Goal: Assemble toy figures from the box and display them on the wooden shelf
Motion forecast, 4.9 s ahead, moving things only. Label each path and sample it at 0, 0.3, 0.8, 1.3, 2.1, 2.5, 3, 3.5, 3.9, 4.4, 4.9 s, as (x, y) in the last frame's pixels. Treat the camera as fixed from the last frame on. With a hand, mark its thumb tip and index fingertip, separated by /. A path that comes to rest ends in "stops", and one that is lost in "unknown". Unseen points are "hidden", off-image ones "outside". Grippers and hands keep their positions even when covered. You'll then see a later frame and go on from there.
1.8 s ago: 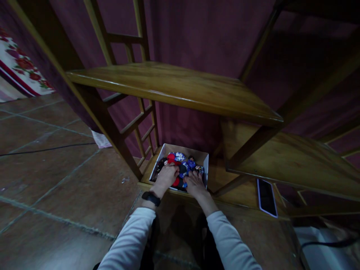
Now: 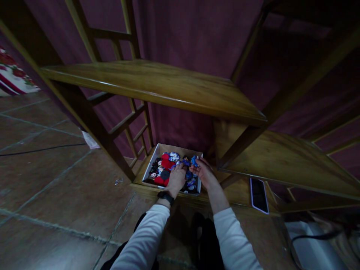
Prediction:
small blue-and-white toy figure: (195, 162) (194, 163) (192, 162) (188, 163) (184, 163) (184, 163) (183, 164) (182, 166) (181, 168) (183, 165) (182, 163)
round blue figure base: hidden hidden (184, 162) (180, 160) (178, 163) (177, 165) (177, 167) (175, 167) (177, 169) (180, 170) (182, 169)
left hand: (185, 177)/(187, 169) (186, 173)/(188, 172) (181, 160)/(181, 164) (179, 161)/(178, 163) (180, 164)/(180, 163) (180, 164)/(179, 165) (180, 164)/(177, 168) (179, 166)/(175, 168) (178, 168)/(175, 170) (178, 167)/(176, 167) (180, 167)/(178, 164)
right hand: (196, 159)/(197, 158) (195, 161)/(196, 160) (193, 162)/(193, 160) (185, 163)/(185, 161) (184, 164)/(184, 162) (184, 164)/(185, 162) (184, 168)/(182, 163) (182, 169)/(180, 166) (182, 170)/(179, 166) (184, 168)/(185, 159) (184, 164)/(183, 164)

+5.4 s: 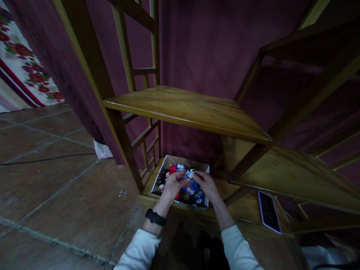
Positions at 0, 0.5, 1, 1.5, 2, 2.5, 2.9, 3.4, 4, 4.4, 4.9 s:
small blue-and-white toy figure: (191, 174) (186, 172) (182, 176) (189, 187) (192, 208) (203, 255) outside (210, 266) (206, 258) (205, 256) (211, 259)
round blue figure base: (190, 179) (185, 179) (182, 182) (187, 193) (192, 219) (202, 268) outside outside outside outside (206, 252)
left hand: (191, 180)/(188, 174) (183, 176)/(182, 173) (180, 178)/(178, 177) (185, 183)/(186, 185) (191, 211)/(191, 210) (205, 268)/(199, 246) outside outside/(207, 256) (206, 269)/(203, 256) (203, 262)/(202, 249) (203, 265)/(200, 242)
right hand: (193, 176)/(191, 177) (189, 175)/(187, 173) (187, 178)/(185, 178) (193, 190)/(191, 188) (202, 215)/(195, 211) (206, 264)/(202, 250) outside outside/(209, 261) outside/(207, 256) (216, 269)/(206, 251) outside/(214, 255)

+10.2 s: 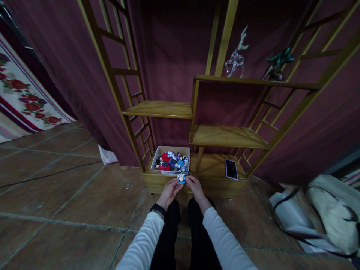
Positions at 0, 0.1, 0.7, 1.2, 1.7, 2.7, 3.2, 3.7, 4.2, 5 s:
small blue-and-white toy figure: (181, 178) (182, 178) (184, 177) (186, 178) (186, 178) (188, 178) (188, 180) (188, 181) (185, 179) (184, 178)
round blue figure base: (181, 182) (182, 183) (183, 181) (182, 181) (183, 182) (188, 184) (189, 184) (189, 187) (185, 184) (184, 183)
left hand: (180, 181)/(180, 180) (180, 181)/(180, 180) (183, 184)/(182, 176) (183, 183)/(182, 179) (182, 182)/(183, 179) (187, 183)/(186, 179) (187, 184)/(186, 179) (187, 184)/(187, 180) (182, 181)/(182, 178) (182, 180)/(182, 178)
right hand: (186, 178)/(185, 179) (186, 179)/(185, 178) (186, 180)/(186, 178) (185, 180)/(184, 177) (185, 180)/(184, 177) (192, 183)/(191, 176) (192, 182)/(190, 179) (192, 184)/(190, 181) (188, 182)/(187, 181) (187, 179)/(186, 178)

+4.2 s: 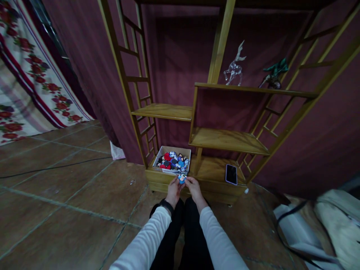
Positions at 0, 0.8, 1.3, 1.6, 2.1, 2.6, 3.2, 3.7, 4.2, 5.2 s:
round blue figure base: (182, 181) (181, 181) (181, 179) (181, 179) (181, 177) (181, 174) (182, 180) (182, 180) (184, 177) (184, 177)

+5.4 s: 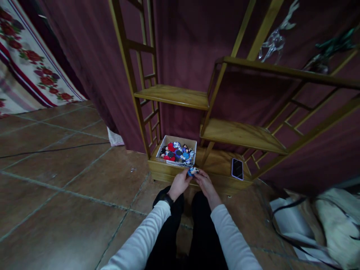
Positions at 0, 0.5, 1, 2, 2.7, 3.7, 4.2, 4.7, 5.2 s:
left hand: (192, 178)/(192, 170) (191, 174)/(190, 171) (190, 174)/(189, 172) (187, 169)/(188, 171) (189, 172)/(188, 174) (188, 171)/(187, 167) (190, 173)/(190, 169) (188, 171)/(188, 170) (185, 168)/(188, 169)

